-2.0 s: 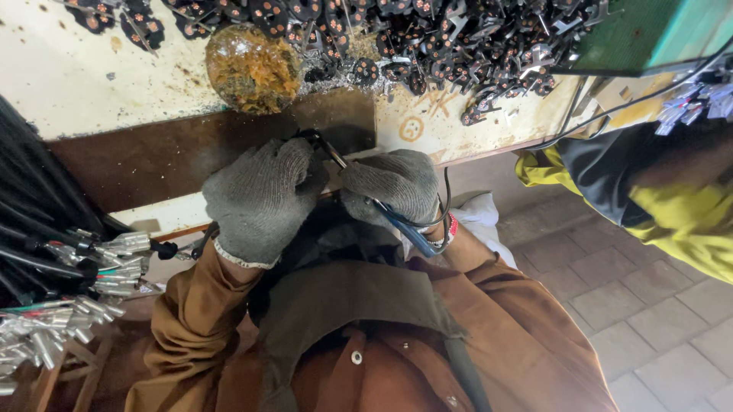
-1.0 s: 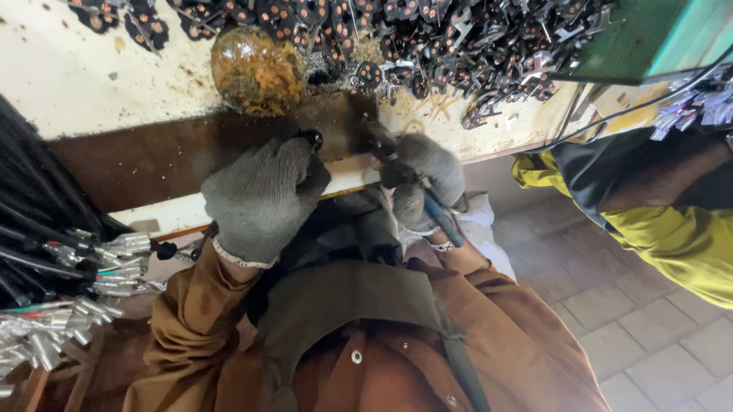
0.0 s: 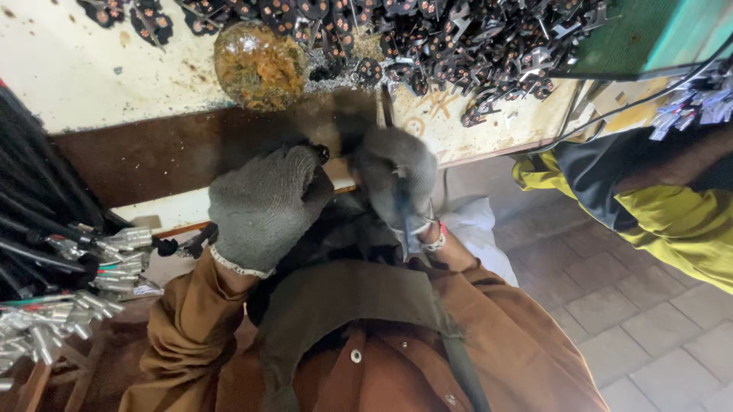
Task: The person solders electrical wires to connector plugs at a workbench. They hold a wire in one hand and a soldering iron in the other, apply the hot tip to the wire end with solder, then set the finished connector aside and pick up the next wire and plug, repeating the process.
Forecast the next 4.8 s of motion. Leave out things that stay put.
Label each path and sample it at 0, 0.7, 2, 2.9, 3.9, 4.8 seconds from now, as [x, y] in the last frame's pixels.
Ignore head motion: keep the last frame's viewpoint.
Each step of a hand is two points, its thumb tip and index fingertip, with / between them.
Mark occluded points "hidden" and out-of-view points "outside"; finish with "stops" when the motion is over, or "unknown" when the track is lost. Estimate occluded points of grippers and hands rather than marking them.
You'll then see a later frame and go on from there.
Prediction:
blue-handled soldering iron: [400, 189] [375, 183] [392, 178] [419, 173] [378, 185] [374, 185]
round black connector plug: [320, 152] hidden [301, 134] [95, 73] [320, 143] [318, 138]
black cable with red and green wires: hidden hidden [309, 165] [148, 120] [320, 168] hidden
left hand: [314, 169]/[313, 167] [335, 170]/[305, 177] [302, 185]/[304, 176] [207, 127]/[200, 115] [302, 172]/[309, 158] [310, 155]/[305, 146]
right hand: [380, 167]/[378, 159] [338, 170]/[353, 162] [327, 170]/[335, 158] [372, 156]/[368, 136] [334, 155]/[343, 141] [329, 168]/[350, 139]

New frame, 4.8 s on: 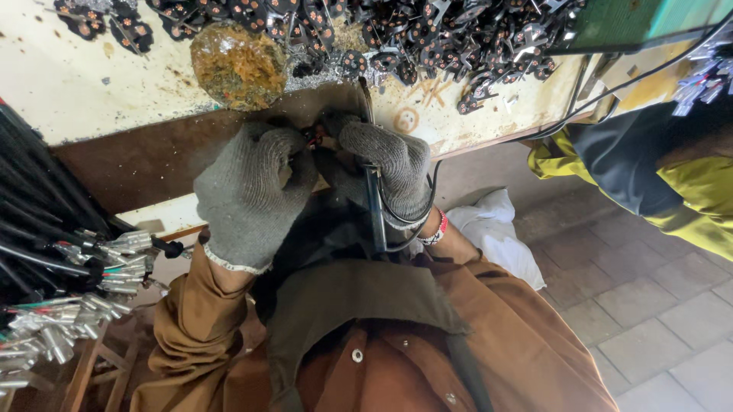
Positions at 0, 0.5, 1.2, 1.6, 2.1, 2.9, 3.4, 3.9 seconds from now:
blue-handled soldering iron: [373, 180] [387, 201] [381, 205] [387, 205] [378, 205] [451, 236] [422, 197] [376, 179]
round black connector plug: [313, 135] [312, 138] [311, 136] [314, 138] [314, 137] [281, 150] [279, 144] [281, 141]
left hand: [305, 153]/[299, 144] [306, 153]/[303, 146] [308, 151]/[308, 149] [303, 155]/[308, 145] [309, 157]/[308, 144] [280, 160]/[267, 146] [268, 154]/[269, 153] [272, 154]/[274, 145]
right hand: [327, 165]/[345, 134] [364, 189]/[356, 166] [353, 209]/[355, 181] [365, 204]/[354, 179] [356, 203]/[354, 180] [386, 211]/[395, 204] [382, 115]/[393, 117] [336, 147]/[337, 129]

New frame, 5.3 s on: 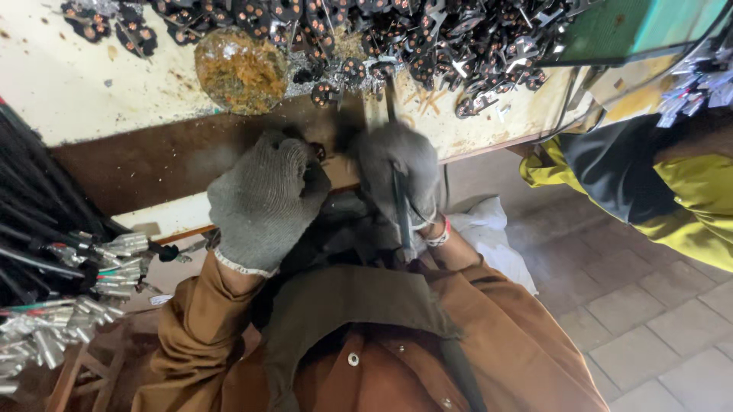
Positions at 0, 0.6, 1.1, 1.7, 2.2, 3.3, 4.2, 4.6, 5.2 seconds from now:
blue-handled soldering iron: [399, 181] [348, 184] [367, 184] [388, 184] [393, 215] [414, 199] [397, 188] [390, 192] [374, 197]
black cable with red and green wires: hidden hidden hidden [11, 178] [241, 167] [315, 197] [306, 184] [308, 182] [307, 193]
left hand: [309, 169]/[302, 165] [281, 188]/[267, 165] [243, 105]/[220, 58] [101, 191]/[85, 164] [287, 226]/[286, 202] [304, 204]/[301, 194] [295, 197]/[288, 186] [298, 194]/[292, 182] [297, 199]/[298, 188]
right hand: [366, 162]/[367, 151] [340, 164]/[344, 155] [357, 141]/[367, 119] [363, 153]/[367, 161] [343, 193]/[329, 160] [357, 186]/[374, 174] [323, 192]/[331, 176] [312, 189]/[319, 171] [316, 198]/[333, 176]

